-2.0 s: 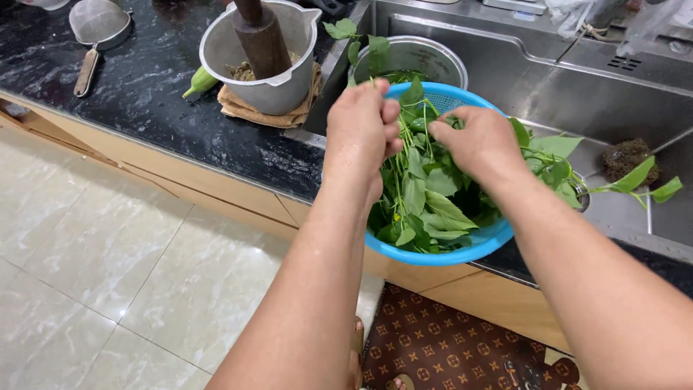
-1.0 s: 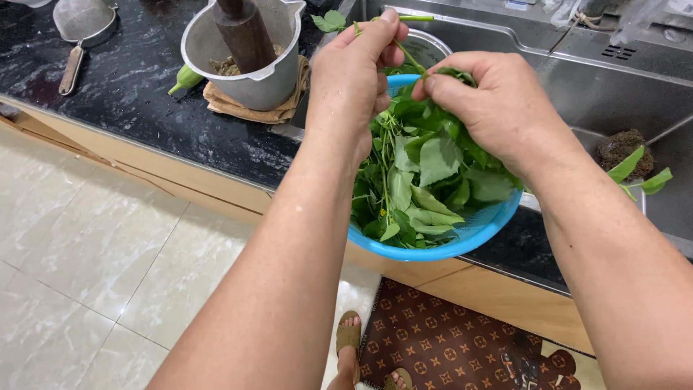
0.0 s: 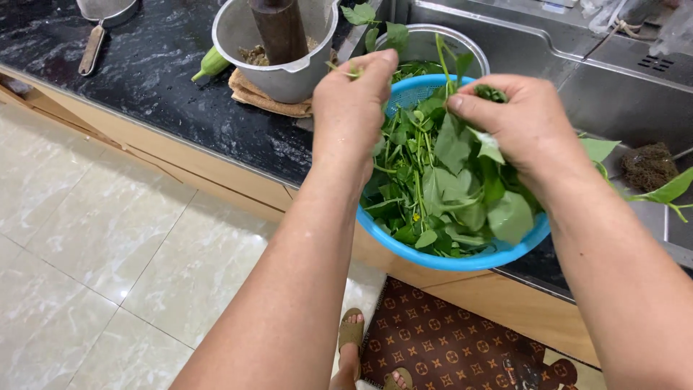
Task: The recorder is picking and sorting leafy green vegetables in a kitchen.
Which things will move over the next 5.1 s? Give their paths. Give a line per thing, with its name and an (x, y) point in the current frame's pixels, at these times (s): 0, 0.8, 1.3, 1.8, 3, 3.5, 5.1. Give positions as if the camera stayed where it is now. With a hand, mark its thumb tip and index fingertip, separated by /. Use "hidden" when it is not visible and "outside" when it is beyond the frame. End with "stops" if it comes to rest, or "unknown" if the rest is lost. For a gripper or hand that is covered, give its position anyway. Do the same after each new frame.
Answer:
bunch of green leaves: (482, 163) (501, 151) (531, 145) (518, 143) (488, 208) (497, 166) (546, 112)
handful of green stems and leaf scraps: (352, 71) outside outside outside (367, 24) (310, 2) hidden
left hand: (388, 55)/(389, 64) outside outside outside outside/(376, 30) outside/(353, 22) outside
right hand: (452, 103)/(451, 101) (475, 69)/(467, 72) (495, 39)/(480, 24) (537, 42)/(512, 65) (420, 171)/(432, 153) (458, 115)/(456, 111) outside

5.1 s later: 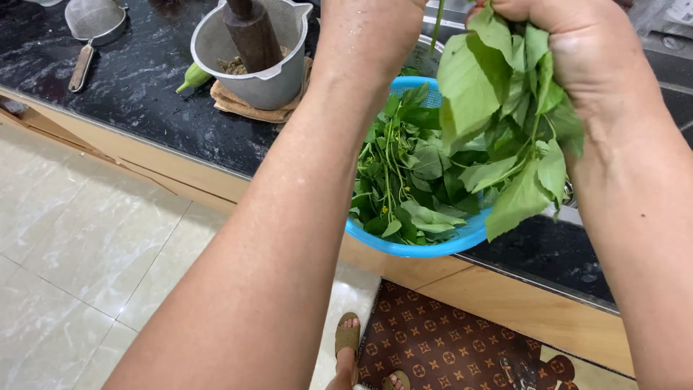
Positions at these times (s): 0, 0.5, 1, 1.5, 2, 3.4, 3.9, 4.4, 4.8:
bunch of green leaves: (514, 114) (536, 110) (535, 125) (589, 114) (593, 162) (647, 158) (484, 220) (543, 161) (571, 159)
handful of green stems and leaf scraps: hidden (407, 25) (411, 55) (390, 43) (432, 44) hidden hidden hidden hidden
leafy sprig with yellow flower: hidden hidden hidden hidden hidden hidden (416, 141) (454, 91) (496, 72)
left hand: outside outside/(422, 17) (459, 9)/(439, 43) outside/(400, 7) outside (406, 183)/(411, 150) (389, 153)/(388, 124) (381, 130)/(370, 113) (405, 50)/(426, 93)
right hand: (505, 4)/outside outside outside/(513, 4) outside/(614, 39) outside/(570, 22) (618, 94)/(612, 94) (436, 189)/(435, 168) (514, 70)/(513, 70) (559, 39)/(536, 40)

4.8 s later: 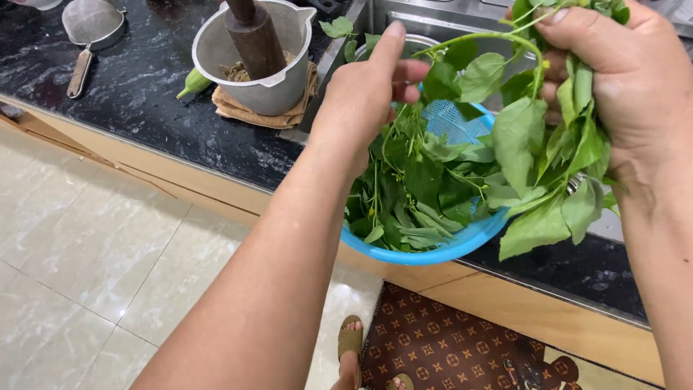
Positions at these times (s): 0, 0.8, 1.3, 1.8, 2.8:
bunch of green leaves: (563, 141) (533, 129) (492, 133) (508, 146) (520, 156)
leafy sprig with yellow flower: (487, 54) (438, 113) (431, 89) (456, 90) outside
left hand: (396, 35)/(419, 81) (450, 36)/(452, 37) (438, 12)/(457, 18) (453, 9)/(475, 19) outside
right hand: (550, 18)/(527, 19) (466, 25)/(467, 26) (467, 25)/(439, 34) (468, 43)/(450, 63) (540, 20)/(510, 45)

